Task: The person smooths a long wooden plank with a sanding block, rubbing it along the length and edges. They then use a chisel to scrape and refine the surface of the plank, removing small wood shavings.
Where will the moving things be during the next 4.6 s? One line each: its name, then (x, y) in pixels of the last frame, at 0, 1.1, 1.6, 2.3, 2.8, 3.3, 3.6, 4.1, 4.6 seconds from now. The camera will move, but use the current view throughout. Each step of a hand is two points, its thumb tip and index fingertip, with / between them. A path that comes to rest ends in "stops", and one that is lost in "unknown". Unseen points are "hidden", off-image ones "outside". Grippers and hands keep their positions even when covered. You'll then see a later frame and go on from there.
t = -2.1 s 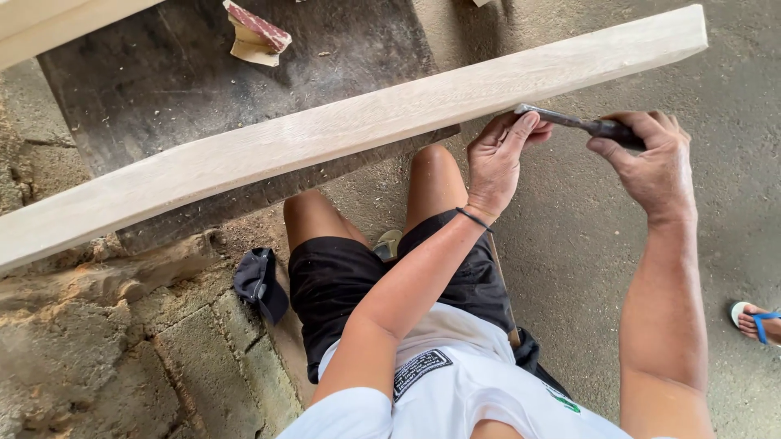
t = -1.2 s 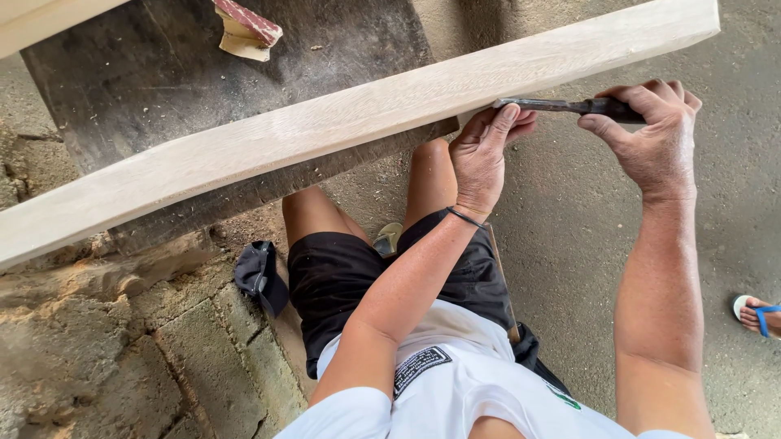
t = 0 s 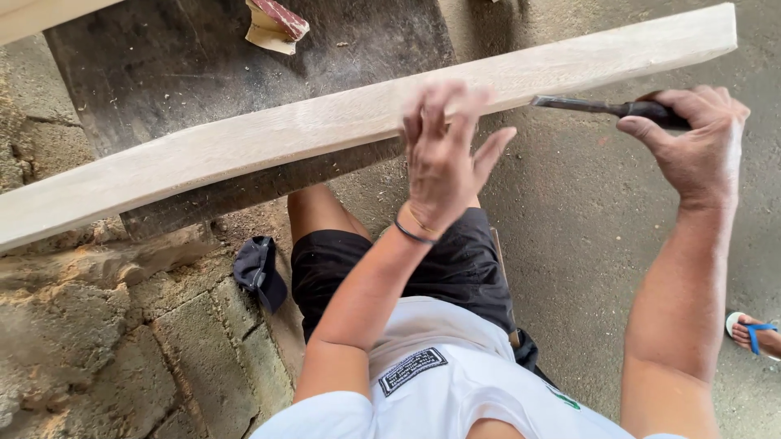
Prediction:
chisel with dark handle: (610, 109) (645, 95) (635, 97) (610, 105) (585, 106) (581, 108) (577, 110) (559, 109) (525, 114)
left hand: (518, 131)/(491, 91) (586, 107)/(571, 89) (578, 105)/(565, 92) (552, 114)/(545, 106) (526, 116)/(531, 101) (527, 117)/(527, 112) (525, 118)/(525, 113) (508, 119)/(516, 111) (475, 127)/(491, 133)
right hand: (616, 124)/(642, 101) (656, 108)/(682, 85) (649, 110)/(673, 88) (621, 118)/(647, 95) (597, 122)/(624, 94) (594, 121)/(618, 95) (590, 123)/(614, 98) (575, 122)/(600, 94) (537, 126)/(562, 101)

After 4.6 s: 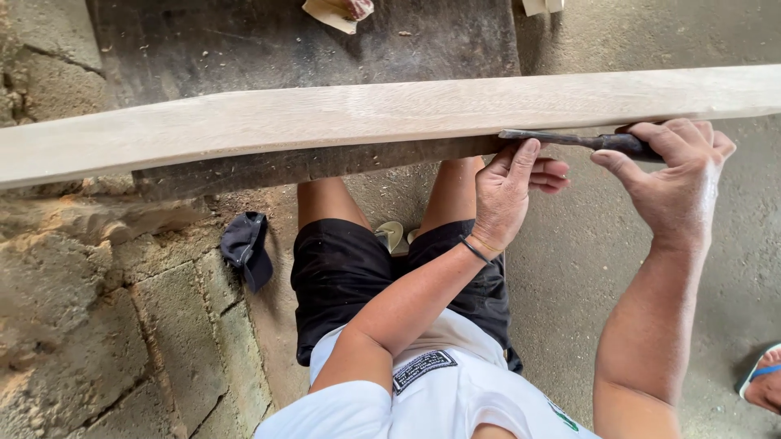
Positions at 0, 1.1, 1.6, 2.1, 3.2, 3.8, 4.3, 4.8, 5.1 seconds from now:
chisel with dark handle: (583, 141) (527, 149) (536, 153) (525, 156) (494, 152) (541, 148) (514, 152) (546, 153) (556, 153)
left hand: (531, 145)/(544, 154) (461, 140)/(474, 150) (469, 141)/(483, 148) (458, 145)/(471, 147) (430, 150)/(445, 160) (476, 143)/(493, 153) (452, 147)/(467, 158) (478, 141)/(493, 153) (485, 140)/(499, 152)
right hand: (592, 155)/(623, 134) (540, 165)/(564, 148) (552, 167)/(572, 155) (541, 170)/(557, 153) (514, 168)/(540, 141) (552, 164)/(586, 145) (530, 169)/(560, 145) (559, 169)/(583, 151) (569, 166)/(589, 152)

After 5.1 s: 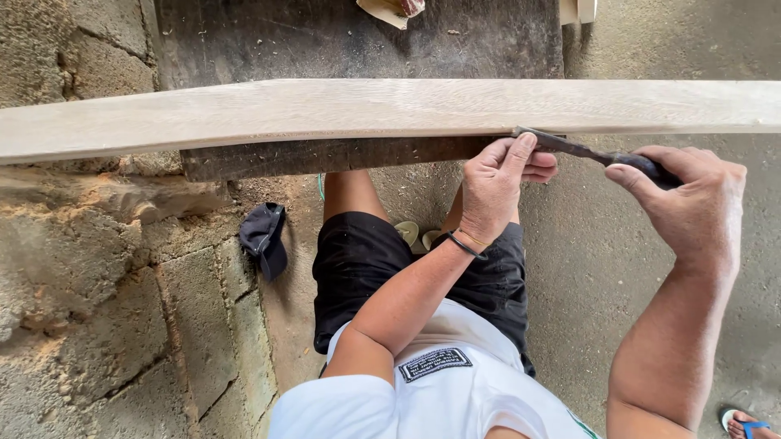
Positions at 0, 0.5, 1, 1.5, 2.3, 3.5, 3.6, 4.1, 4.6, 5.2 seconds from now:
chisel with dark handle: (597, 156) (599, 157) (578, 156) (560, 154) (677, 227) (718, 152) (714, 152) (683, 149) (714, 152) (657, 144)
left hand: (527, 139)/(539, 152) (529, 140)/(542, 153) (512, 142)/(524, 154) (492, 142)/(504, 157) (574, 137)/(581, 96) (651, 145)/(655, 144) (648, 144)/(652, 144) (612, 142)/(618, 145) (642, 143)/(647, 148) (586, 142)/(592, 152)
right hand: (609, 169)/(630, 157) (612, 171)/(632, 159) (594, 170)/(614, 160) (576, 170)/(594, 157) (688, 242)/(710, 234) (719, 165)/(752, 151) (717, 164)/(751, 151) (689, 163)/(723, 145) (718, 164)/(755, 145) (662, 158)/(699, 138)

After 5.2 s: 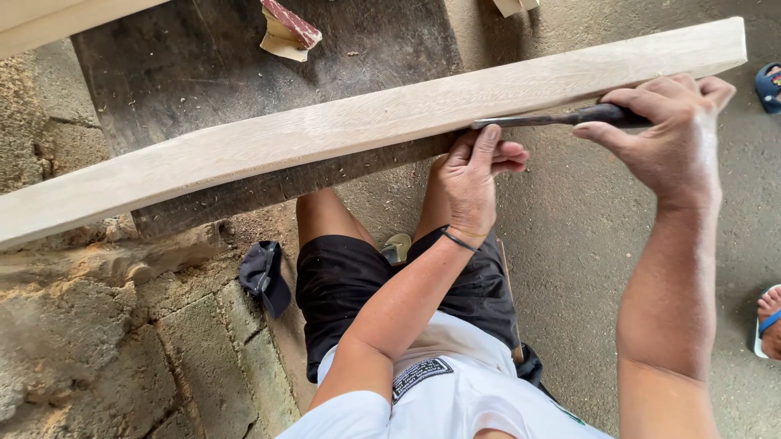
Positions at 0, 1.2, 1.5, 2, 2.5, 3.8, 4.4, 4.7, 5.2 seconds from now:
chisel with dark handle: (561, 119) (542, 124) (634, 136) (677, 162) (691, 141) (618, 129) (639, 131) (630, 132) (598, 132)
left hand: (493, 131)/(502, 139) (477, 137)/(486, 148) (525, 161)/(528, 146) (531, 135)/(524, 64) (583, 160)/(588, 146) (544, 135)/(549, 135) (566, 132)/(570, 131) (554, 134)/(560, 134) (524, 137)/(529, 138)
right hand: (574, 131)/(603, 105) (559, 136)/(584, 110) (646, 151)/(675, 126) (690, 176)/(715, 160) (701, 154)/(730, 137) (630, 143)/(656, 121) (651, 143)/(676, 123) (641, 144)/(666, 125) (612, 144)/(638, 120)

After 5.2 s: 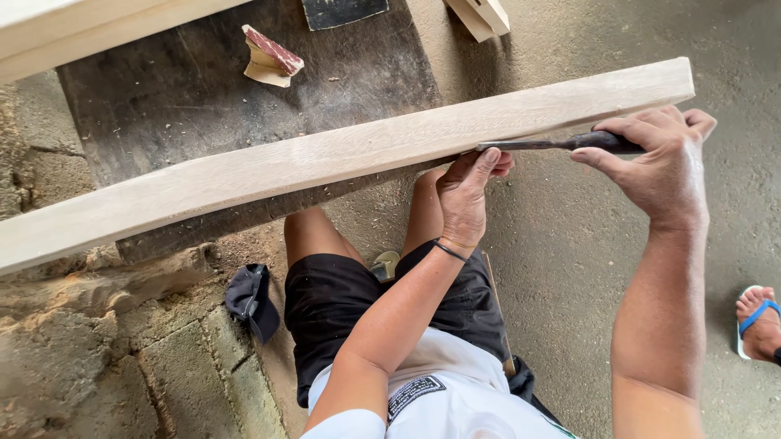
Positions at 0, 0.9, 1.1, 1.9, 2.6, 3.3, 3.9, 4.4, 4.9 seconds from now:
chisel with dark handle: (560, 145) (524, 149) (565, 154) (676, 137) (657, 133) (595, 142) (584, 143) (553, 144) (574, 143)
left hand: (494, 153)/(499, 153) (462, 162)/(470, 164) (514, 182)/(518, 173) (630, 128)/(640, 127) (605, 129)/(613, 127) (542, 144)/(551, 141) (533, 143)/(542, 140) (503, 149)/(515, 149) (529, 147)/(530, 140)
right hand: (574, 156)/(596, 133) (539, 160)/(560, 136) (584, 169)/(603, 140) (685, 151)/(704, 140) (661, 140)/(690, 129) (603, 149)/(634, 135) (588, 151)/(621, 136) (563, 152)/(595, 135) (580, 150)/(614, 136)

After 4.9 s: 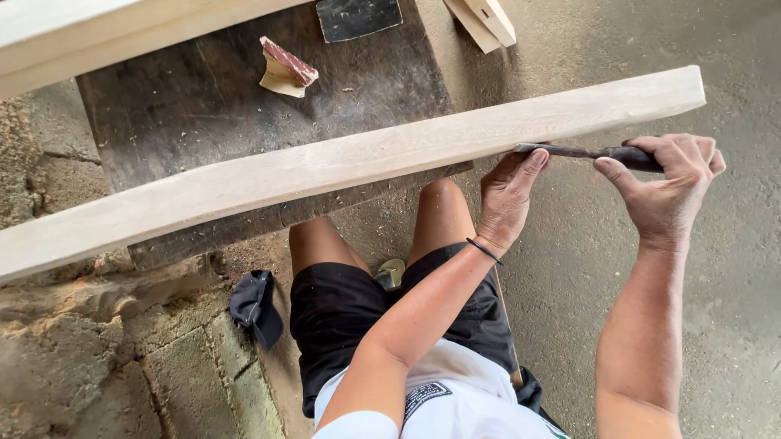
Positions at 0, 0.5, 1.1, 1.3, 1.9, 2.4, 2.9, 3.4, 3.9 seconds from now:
chisel with dark handle: (588, 154) (580, 154) (561, 155) (551, 156) (568, 155) (562, 155) (542, 156) (622, 170) (635, 181)
long curved pale wooden plank: (371, 156) (371, 156) (371, 156) (371, 156) (371, 156) (371, 156) (371, 156) (371, 156) (354, 160)
left hand: (542, 157)/(543, 151) (533, 159)/(530, 151) (513, 162)/(515, 154) (505, 161)/(507, 149) (518, 158)/(519, 151) (513, 158)/(516, 153) (496, 163)/(502, 149) (506, 155)/(498, 109) (470, 162)/(484, 133)
right hand: (594, 161)/(628, 148) (587, 160)/(621, 148) (567, 162)/(603, 147) (559, 164)/(594, 145) (575, 158)/(608, 147) (570, 160)/(603, 145) (553, 163)/(588, 144) (624, 179)/(654, 165) (639, 189)/(668, 176)

